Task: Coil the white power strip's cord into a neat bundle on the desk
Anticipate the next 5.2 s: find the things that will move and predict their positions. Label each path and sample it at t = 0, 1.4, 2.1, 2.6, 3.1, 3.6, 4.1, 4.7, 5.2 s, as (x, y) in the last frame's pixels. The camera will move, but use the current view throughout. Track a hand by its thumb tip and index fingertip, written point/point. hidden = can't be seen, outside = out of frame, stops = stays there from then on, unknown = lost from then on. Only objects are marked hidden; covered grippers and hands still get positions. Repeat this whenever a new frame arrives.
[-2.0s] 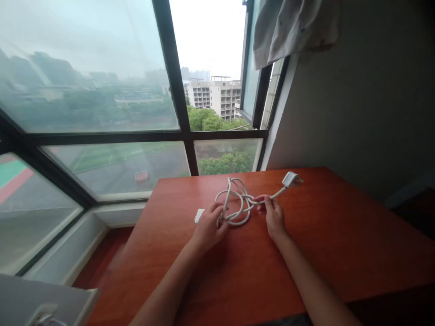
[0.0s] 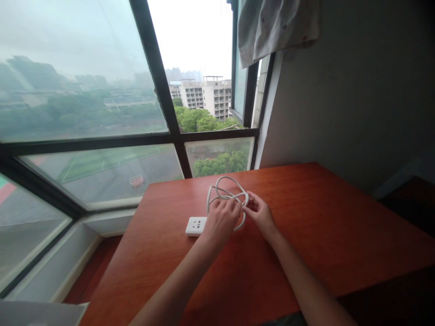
white power strip with cord: (197, 225) (196, 226) (185, 221) (183, 220) (193, 222) (177, 224) (181, 222) (186, 216) (189, 215)
left hand: (237, 211)/(242, 207) (234, 212)/(240, 193) (222, 205)/(229, 198) (217, 198)/(221, 188) (196, 196)/(200, 188) (200, 199)/(204, 190) (212, 207)/(214, 204) (217, 202)/(218, 198) (218, 203)/(224, 194)
right hand: (243, 207)/(245, 193) (246, 206)/(244, 193) (253, 206)/(251, 191) (275, 193)/(280, 187) (280, 190)/(284, 186) (276, 162)/(275, 159) (251, 145)/(251, 144) (214, 160)/(217, 159) (221, 191)/(221, 190)

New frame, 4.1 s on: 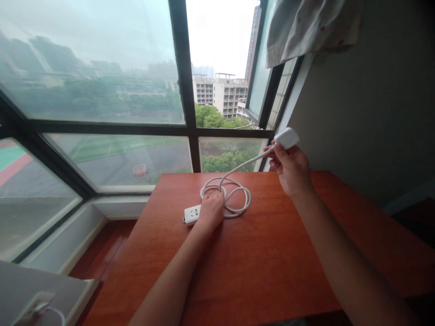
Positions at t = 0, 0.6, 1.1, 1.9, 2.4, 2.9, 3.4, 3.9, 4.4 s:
white power strip with cord: (194, 214) (199, 209) (202, 207) (199, 215) (197, 212) (199, 211) (192, 213) stops
left hand: (221, 203)/(223, 201) (229, 198)/(229, 195) (232, 200)/(238, 191) (226, 196)/(228, 188) (228, 196)/(230, 189) (229, 198)/(231, 192) (222, 193)/(224, 187) (225, 205)/(224, 206) (225, 209)/(223, 210)
right hand: (276, 145)/(274, 144) (233, 157)/(235, 156) (234, 188)/(234, 187) (246, 179)/(241, 181) (255, 177)/(249, 184) (233, 201)/(232, 189) (255, 197)/(256, 192) (350, 156)/(348, 159) (300, 184)/(307, 184)

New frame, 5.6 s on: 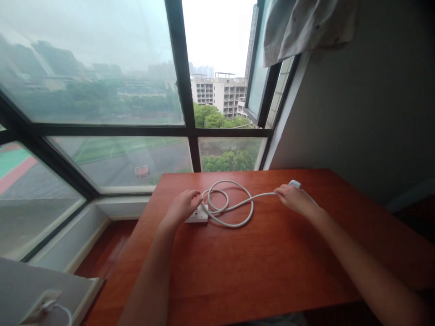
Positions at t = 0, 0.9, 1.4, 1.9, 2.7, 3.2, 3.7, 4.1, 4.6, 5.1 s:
white power strip with cord: (198, 215) (202, 209) (219, 196) (233, 199) (238, 195) (222, 202) (167, 187) (173, 189) (197, 193) (204, 198)
left hand: (203, 197)/(202, 196) (205, 217)/(207, 207) (226, 199)/(221, 191) (230, 204)/(225, 189) (227, 203)/(232, 198) (227, 208)/(220, 187) (179, 187)/(171, 182) (182, 187)/(172, 183) (199, 205)/(196, 187) (194, 199)/(199, 189)
right hand: (278, 193)/(276, 197) (220, 214)/(216, 213) (229, 205)/(223, 210) (239, 197)/(239, 199) (239, 194)/(243, 190) (232, 203)/(226, 198) (226, 226)/(232, 234) (241, 223)/(238, 226) (266, 224)/(259, 224) (272, 218)/(257, 211)

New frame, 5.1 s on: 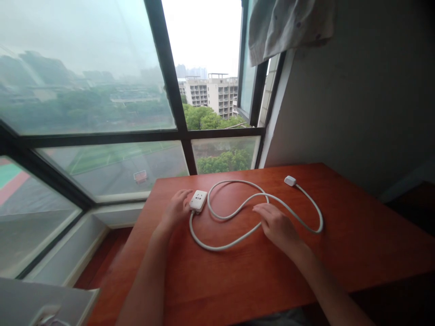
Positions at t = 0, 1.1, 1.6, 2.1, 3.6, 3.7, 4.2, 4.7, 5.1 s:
white power strip with cord: (198, 201) (198, 201) (199, 201) (195, 201) (190, 204) stops
left hand: (189, 202)/(194, 192) (193, 142)/(197, 132) (171, 162)/(173, 154) (167, 190)/(165, 185) (215, 201)/(221, 200) (220, 206)/(225, 207) (269, 264)/(268, 265) (272, 261)/(269, 262) (227, 228)/(224, 232)
right hand: (267, 216)/(252, 210) (269, 253)/(259, 250) (299, 202)/(290, 193) (279, 231)/(287, 242) (295, 215)/(286, 208) (300, 208)/(291, 208) (284, 174)/(278, 172) (258, 178)/(253, 178) (278, 190)/(273, 185)

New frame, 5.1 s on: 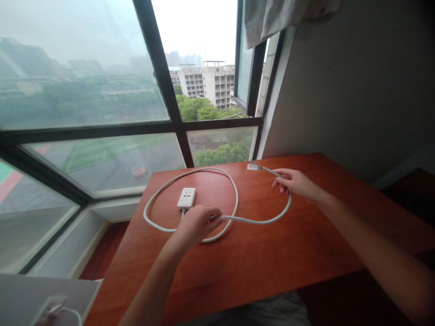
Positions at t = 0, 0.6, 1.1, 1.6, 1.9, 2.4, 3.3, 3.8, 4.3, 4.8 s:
white power strip with cord: (187, 198) (187, 199) (187, 198) (188, 199) (189, 197) (224, 204) (231, 203) (231, 201) (240, 194) (237, 187)
left hand: (225, 220)/(221, 224) (234, 226)/(236, 228) (234, 237)/(235, 239) (224, 240)/(223, 234) (196, 206)/(191, 194) (212, 209)/(229, 197) (221, 204)/(234, 198) (221, 203)/(231, 186) (197, 179)/(199, 179) (192, 189)/(196, 191)
right hand: (275, 181)/(270, 177) (278, 185)/(275, 180) (289, 192)/(286, 185) (278, 193)/(274, 184) (238, 205)/(242, 191) (240, 202)/(241, 199) (231, 209)/(235, 195) (234, 210)/(238, 198) (245, 202)/(250, 195) (241, 194)/(245, 187)

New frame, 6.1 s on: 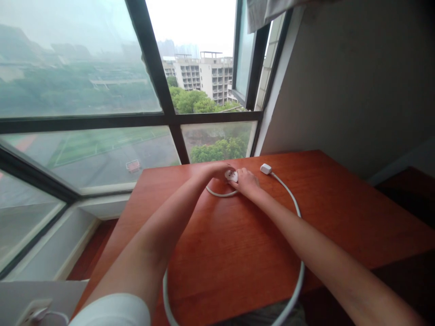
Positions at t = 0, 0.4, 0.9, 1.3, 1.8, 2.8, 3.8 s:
white power strip with cord: (232, 176) (230, 175) (216, 171) (205, 177) (214, 196) (204, 193) (218, 209)
left hand: (228, 182)/(236, 174) (224, 183)/(229, 173) (214, 180)/(216, 167) (203, 186)/(206, 172) (210, 206)/(215, 189) (203, 204)/(201, 189) (217, 224)/(214, 205)
right hand: (230, 182)/(238, 174) (184, 242)/(185, 231) (190, 288)/(184, 271) (259, 217)/(255, 220) (251, 185)/(250, 187) (272, 192)/(273, 194) (241, 202)/(246, 201)

